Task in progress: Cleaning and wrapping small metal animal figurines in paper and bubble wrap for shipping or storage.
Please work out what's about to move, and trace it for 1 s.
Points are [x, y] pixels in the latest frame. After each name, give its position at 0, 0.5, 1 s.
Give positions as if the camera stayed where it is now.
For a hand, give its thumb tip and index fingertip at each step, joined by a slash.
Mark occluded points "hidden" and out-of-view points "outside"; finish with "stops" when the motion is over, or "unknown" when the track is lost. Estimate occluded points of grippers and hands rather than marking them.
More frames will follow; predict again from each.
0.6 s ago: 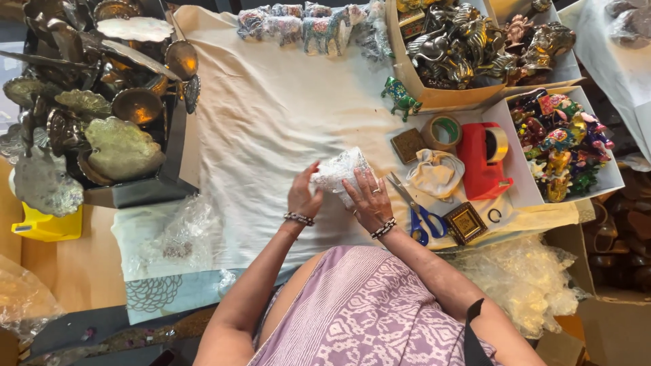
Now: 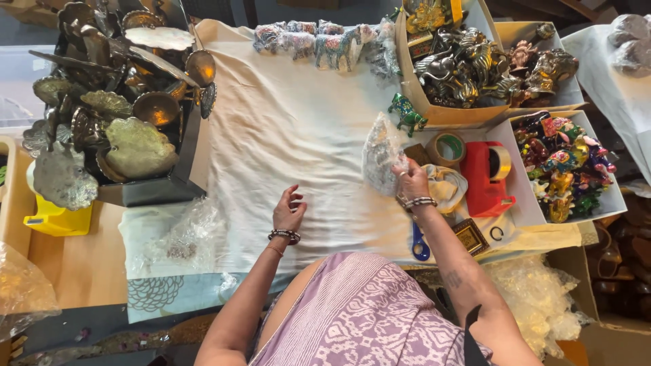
bubble-wrapped figurine: [384, 156] [353, 203] [297, 142]
left hand: [306, 202]/[297, 184] [347, 221]/[342, 195] [304, 154]/[285, 136]
right hand: [392, 167]/[396, 156] [372, 198]/[362, 188] [350, 203]/[350, 173]

